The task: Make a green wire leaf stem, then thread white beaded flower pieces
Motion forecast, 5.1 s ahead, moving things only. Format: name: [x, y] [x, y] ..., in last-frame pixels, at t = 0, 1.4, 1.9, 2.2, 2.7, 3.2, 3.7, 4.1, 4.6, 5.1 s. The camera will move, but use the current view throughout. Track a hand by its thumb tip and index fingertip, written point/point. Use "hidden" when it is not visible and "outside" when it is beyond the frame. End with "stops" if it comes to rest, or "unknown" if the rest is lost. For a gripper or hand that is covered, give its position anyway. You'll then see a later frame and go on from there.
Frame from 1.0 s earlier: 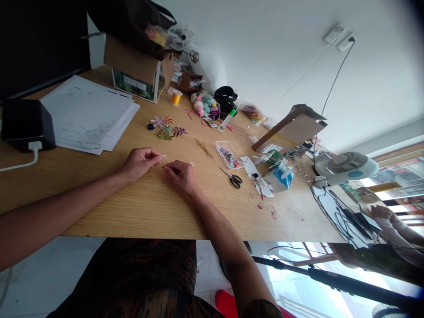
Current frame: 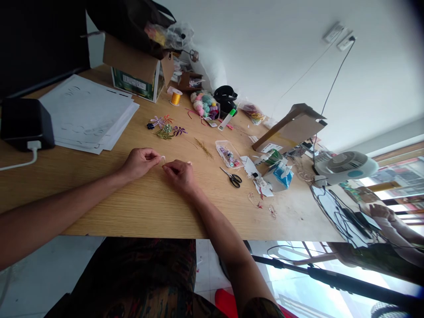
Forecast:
thin wire with white flower petal pieces: [164, 159] [171, 168] [164, 159] [169, 163] [164, 159] [170, 167] [164, 159] [170, 168] [164, 159] [170, 167]
left hand: [164, 159]/[161, 161] [169, 168]/[167, 169] [165, 159]/[161, 162] [168, 167]/[166, 168] [165, 158]/[161, 162] [169, 167]/[167, 169] [164, 158]/[160, 162] [169, 168]/[167, 170] [164, 158]/[160, 162] [169, 167]/[167, 168]
right hand: [164, 168]/[161, 170] [171, 160]/[169, 162] [163, 168]/[161, 170] [171, 161]/[168, 163] [163, 167]/[161, 170] [171, 160]/[169, 163] [163, 168]/[160, 170] [172, 161]/[169, 163] [163, 168]/[160, 171] [171, 161]/[169, 164]

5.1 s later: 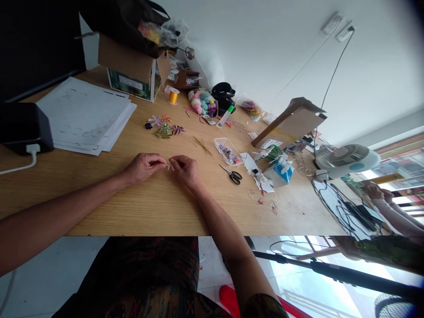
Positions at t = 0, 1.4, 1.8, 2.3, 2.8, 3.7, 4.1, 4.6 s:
thin wire with white flower petal pieces: [169, 166] [163, 158] [169, 166] [162, 158] [169, 165] [167, 159] [166, 158] [164, 160]
left hand: [168, 166]/[167, 167] [163, 157]/[159, 162] [168, 167]/[167, 168] [163, 157]/[159, 162] [168, 165]/[166, 166] [166, 159]/[166, 159] [165, 159]/[163, 161] [164, 160]/[161, 162]
right hand: [170, 160]/[168, 163] [163, 166]/[161, 169] [170, 160]/[168, 162] [162, 167]/[160, 170] [170, 159]/[169, 163] [169, 155]/[171, 162] [168, 156]/[166, 162] [166, 162]/[163, 165]

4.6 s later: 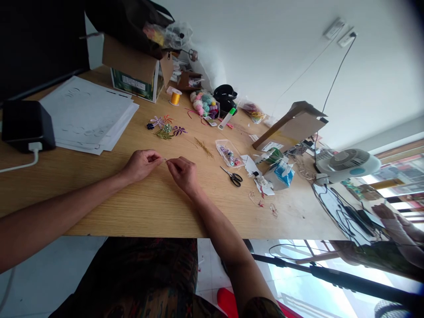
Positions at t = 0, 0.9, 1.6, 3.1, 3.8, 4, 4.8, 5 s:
thin wire with white flower petal pieces: [165, 161] [165, 160] [165, 156] [172, 168] [167, 162] [172, 169] [169, 164] [171, 167]
left hand: [166, 161]/[162, 163] [166, 160]/[161, 162] [165, 157]/[161, 160] [170, 168]/[168, 169] [167, 165]/[164, 166] [170, 169]/[168, 170] stops

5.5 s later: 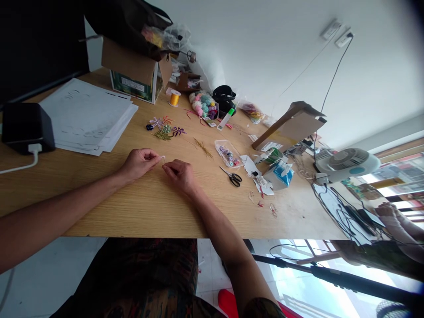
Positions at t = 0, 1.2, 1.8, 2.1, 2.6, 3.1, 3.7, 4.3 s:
thin wire with white flower petal pieces: [164, 159] [168, 165] [164, 158] [169, 165] [164, 159] [171, 168] [163, 159] [167, 161]
left hand: [164, 159]/[159, 162] [167, 167]/[165, 169] [165, 159]/[160, 161] [168, 167]/[165, 169] [165, 159]/[160, 161] [168, 169]/[165, 171] [164, 159]/[159, 162] [166, 161]/[163, 163]
right hand: [163, 167]/[161, 171] [169, 162]/[167, 165] [164, 166]/[161, 170] [169, 161]/[167, 165] [164, 166]/[162, 170] [170, 161]/[168, 163] [163, 167]/[161, 171] [167, 164]/[165, 167]

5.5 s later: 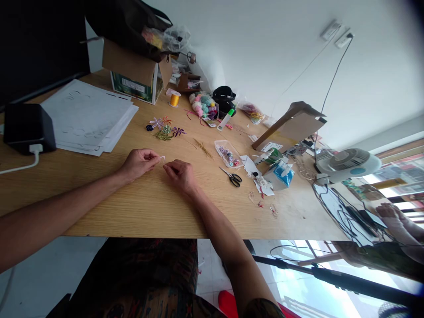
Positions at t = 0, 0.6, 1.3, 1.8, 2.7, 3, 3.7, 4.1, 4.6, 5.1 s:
thin wire with white flower petal pieces: [164, 159] [166, 162] [169, 167] [167, 162] stops
left hand: [165, 159]/[159, 162] [166, 162]/[163, 164] [168, 167]/[165, 168] [167, 160]/[163, 166] [163, 167]/[163, 163] [164, 168]/[164, 164] [165, 163]/[163, 164] stops
right hand: [164, 166]/[162, 171] [168, 163]/[166, 167] stops

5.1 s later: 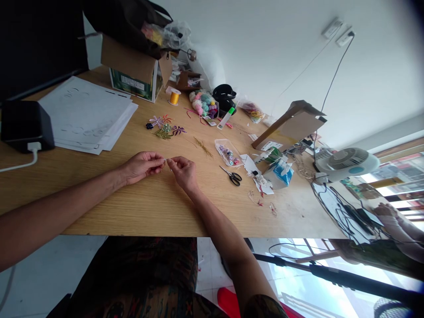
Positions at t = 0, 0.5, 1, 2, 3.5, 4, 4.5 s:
thin wire with white flower petal pieces: [166, 161] [166, 157] [166, 159] [171, 168] [164, 160] stops

